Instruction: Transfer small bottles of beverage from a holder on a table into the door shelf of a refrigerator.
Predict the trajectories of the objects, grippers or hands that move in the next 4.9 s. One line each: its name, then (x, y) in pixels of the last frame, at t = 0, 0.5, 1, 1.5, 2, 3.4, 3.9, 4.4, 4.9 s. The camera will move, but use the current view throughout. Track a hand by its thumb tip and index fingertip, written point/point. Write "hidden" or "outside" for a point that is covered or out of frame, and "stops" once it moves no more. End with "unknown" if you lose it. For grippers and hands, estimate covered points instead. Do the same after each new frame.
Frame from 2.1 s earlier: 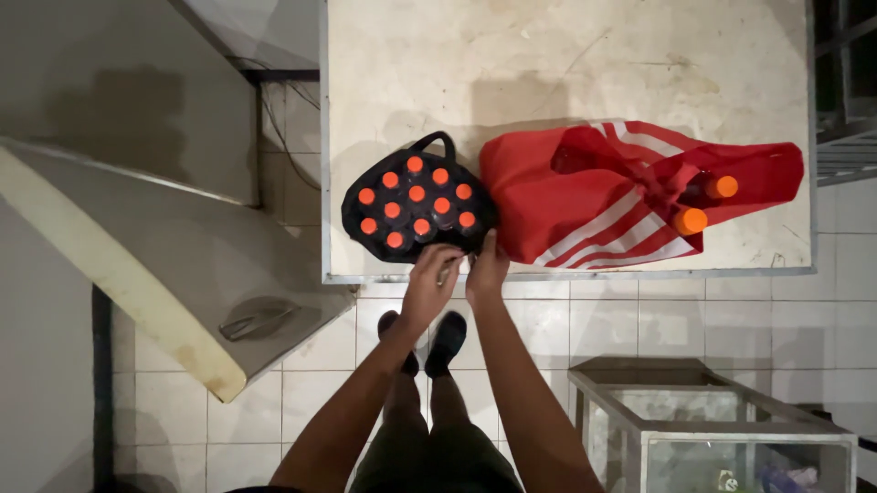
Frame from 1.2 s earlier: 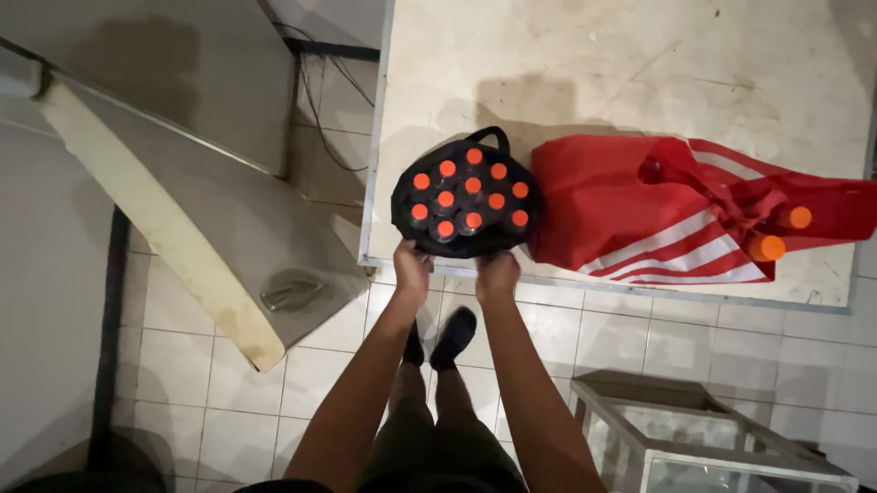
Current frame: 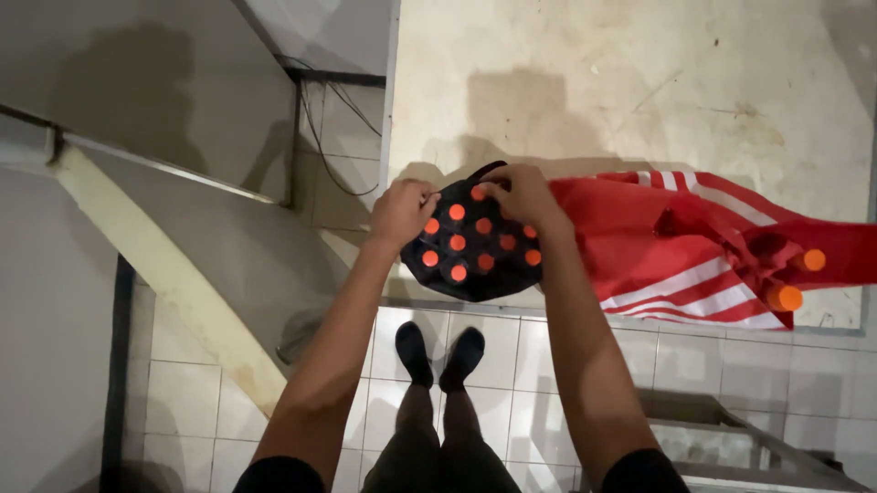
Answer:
black fabric bag: (474, 242) (471, 248) (473, 243) (502, 274) stops
small clear bottle with orange cap: (458, 274) (458, 274) (458, 274) (458, 274) (458, 274) (458, 274) (484, 313) (481, 385) (505, 478)
left hand: (439, 196)/(435, 195) (430, 189)/(436, 193) (410, 207)/(414, 199) (438, 310)/(440, 297) (459, 352)/(458, 333) (470, 297)/(467, 274) (472, 313)/(471, 289) (465, 368)/(463, 337) (497, 458)/(491, 407)
right hand: (485, 188)/(484, 179) (485, 176)/(479, 182) (517, 191)/(520, 171) (531, 319)/(542, 290) (514, 355)/(528, 333) (479, 298)/(491, 280) (483, 313)/(499, 293) (499, 380)/(502, 346) (512, 467)/(541, 402)

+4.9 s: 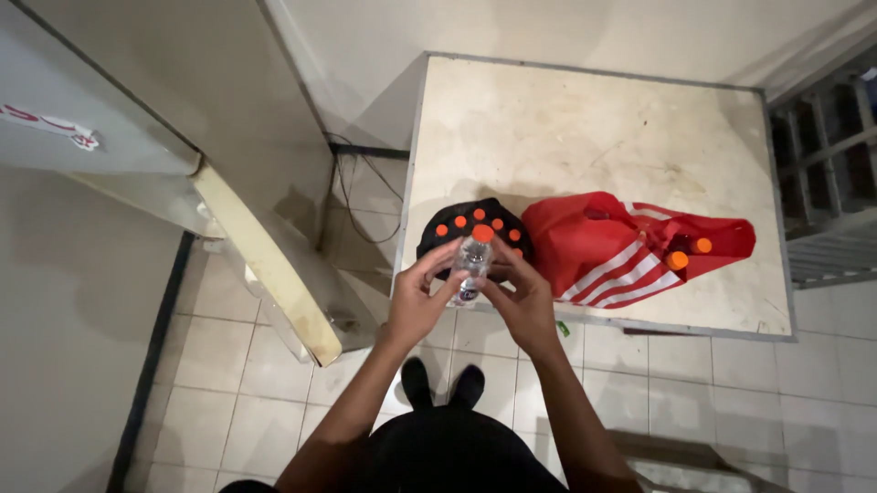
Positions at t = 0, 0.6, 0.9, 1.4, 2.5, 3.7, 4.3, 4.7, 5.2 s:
small clear bottle with orange cap: (471, 267) (465, 261) (450, 252) (378, 271) (157, 462) (29, 460) outside outside outside
left hand: (466, 275)/(460, 239) (456, 267)/(452, 230) (441, 257)/(430, 222) (371, 283)/(348, 253) (155, 477)/(121, 458) (25, 473)/outside outside outside outside
right hand: (478, 283)/(491, 235) (479, 271)/(482, 235) (464, 258)/(460, 219) (393, 271)/(378, 235) (158, 463)/(129, 432) (25, 454)/(5, 428) outside outside outside

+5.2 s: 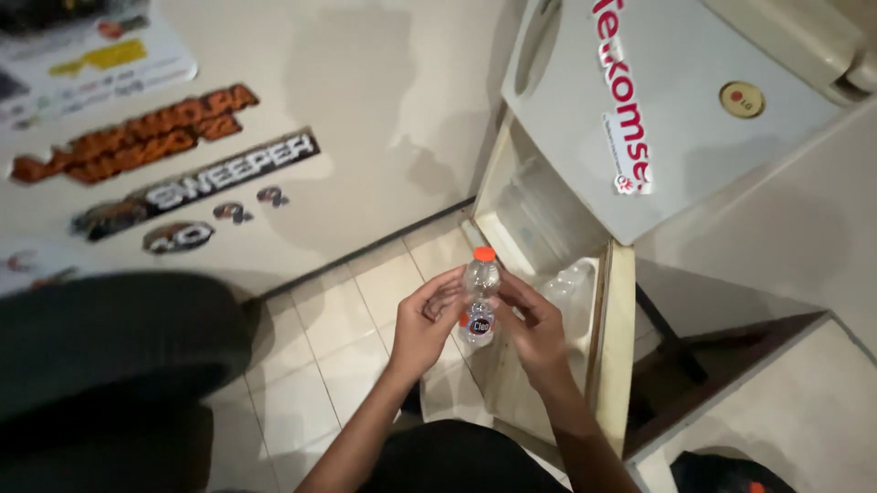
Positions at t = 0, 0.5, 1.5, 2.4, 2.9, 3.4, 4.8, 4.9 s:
small clear bottle with orange cap: (480, 297) (498, 241) (520, 222) (530, 291) (512, 308) (497, 307) (481, 283) (483, 278)
left hand: (466, 300)/(464, 270) (486, 219)/(491, 196) (517, 180)/(537, 167) (533, 250)/(563, 248) (517, 268)/(548, 272) (498, 266)/(531, 269) (480, 248)/(504, 245) (484, 244)/(506, 240)
right hand: (493, 304)/(497, 271) (506, 226)/(516, 202) (527, 199)/(552, 190) (537, 267)/(569, 272) (512, 286)/(545, 299) (493, 285)/(525, 298) (480, 260)/(504, 268) (483, 255)/(509, 263)

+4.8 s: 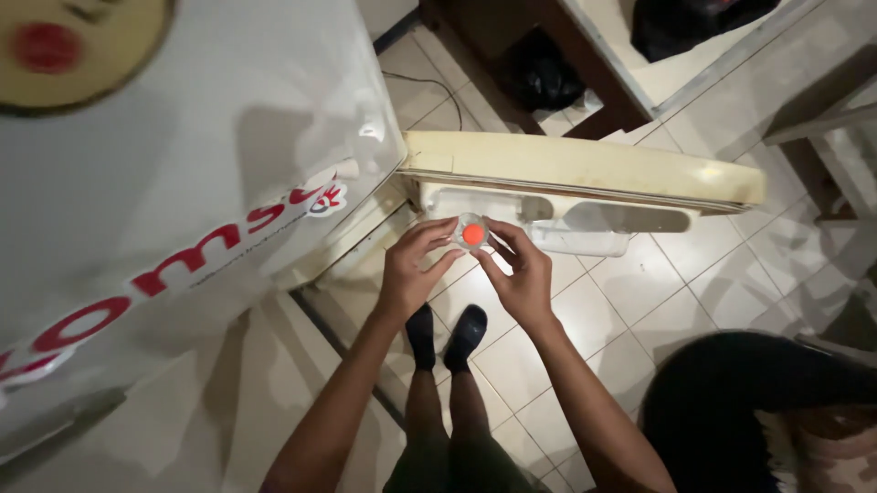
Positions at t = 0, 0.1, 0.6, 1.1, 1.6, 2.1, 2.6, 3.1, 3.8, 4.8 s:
small clear bottle with orange cap: (471, 236) (466, 235) (447, 225) (447, 213) (450, 209) (445, 207) (443, 208) (455, 179) stops
left hand: (458, 253)/(455, 221) (449, 246)/(445, 217) (420, 232)/(412, 212) (417, 222)/(412, 209) (424, 218)/(417, 208) (425, 215)/(418, 204) (425, 216)/(419, 204) (431, 223)/(421, 206) (471, 248)/(467, 218) (570, 301)/(575, 265)
right hand: (477, 253)/(488, 221) (467, 249)/(479, 213) (439, 232)/(444, 201) (436, 221)/(442, 192) (438, 218)/(451, 187) (439, 214)/(446, 188) (440, 214)/(448, 190) (457, 216)/(468, 190) (546, 258)/(561, 224) (669, 345)/(694, 310)

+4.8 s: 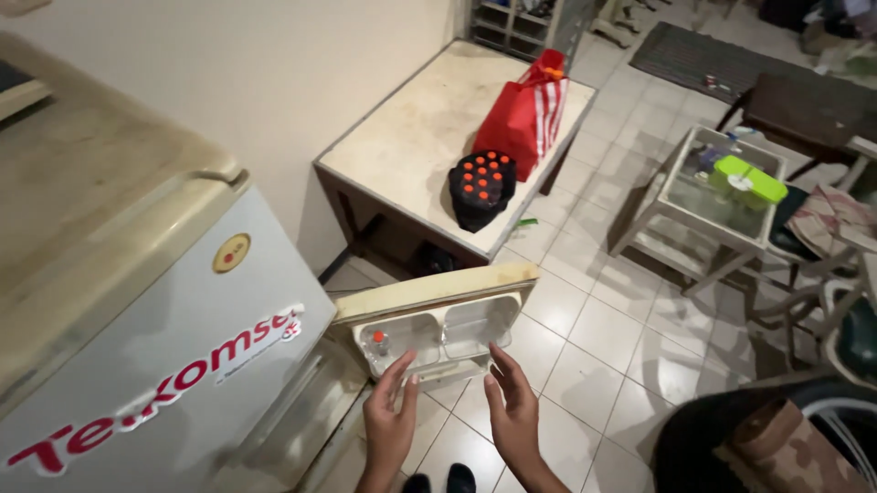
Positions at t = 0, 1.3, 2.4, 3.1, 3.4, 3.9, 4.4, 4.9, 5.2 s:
left hand: (415, 379)/(411, 354) (568, 423)/(579, 397) (709, 273)/(715, 255) (754, 160)/(758, 146) (755, 123)/(755, 108) (729, 71)/(727, 61) (707, 43)/(700, 34) (651, 49)/(641, 44) (620, 50)/(609, 45)
right hand: (488, 378)/(494, 348) (636, 489)/(660, 461) (776, 320)/(793, 301) (822, 190)/(836, 176) (820, 143)/(830, 130) (780, 89)/(787, 76) (754, 51)/(753, 37) (691, 37)/(684, 26) (655, 39)/(646, 27)

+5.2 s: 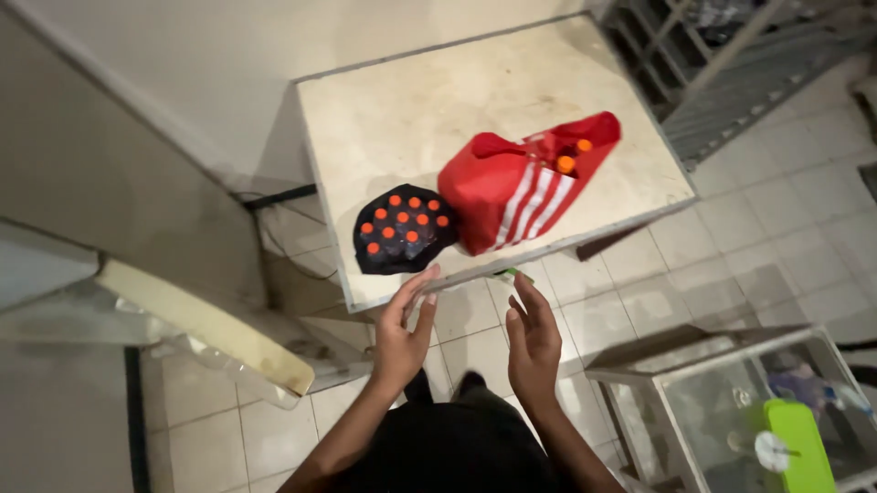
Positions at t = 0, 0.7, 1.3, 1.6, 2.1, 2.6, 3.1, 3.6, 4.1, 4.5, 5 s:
small clear bottle with orange cap: (411, 238) (411, 238) (411, 238) (411, 238) (411, 238) (411, 238) (373, 208) (369, 199) (367, 181) (374, 174) (370, 170)
left hand: (433, 298)/(433, 272) (394, 216)/(385, 198) (345, 180)/(337, 166) (340, 174)/(334, 163) (349, 187)/(342, 178) (343, 184)/(337, 173) (354, 189)/(346, 178) (351, 179)/(342, 167) (346, 163)/(334, 149) (348, 158)/(337, 130) (345, 155)/(331, 125)
right hand: (511, 313)/(521, 281) (471, 202)/(469, 174) (406, 169)/(404, 150) (385, 168)/(384, 150) (362, 182)/(363, 168) (354, 185)/(355, 171) (360, 189)/(359, 173) (355, 177)/(354, 161) (353, 164)/(352, 140) (363, 162)/(364, 127) (366, 159)/(361, 130)

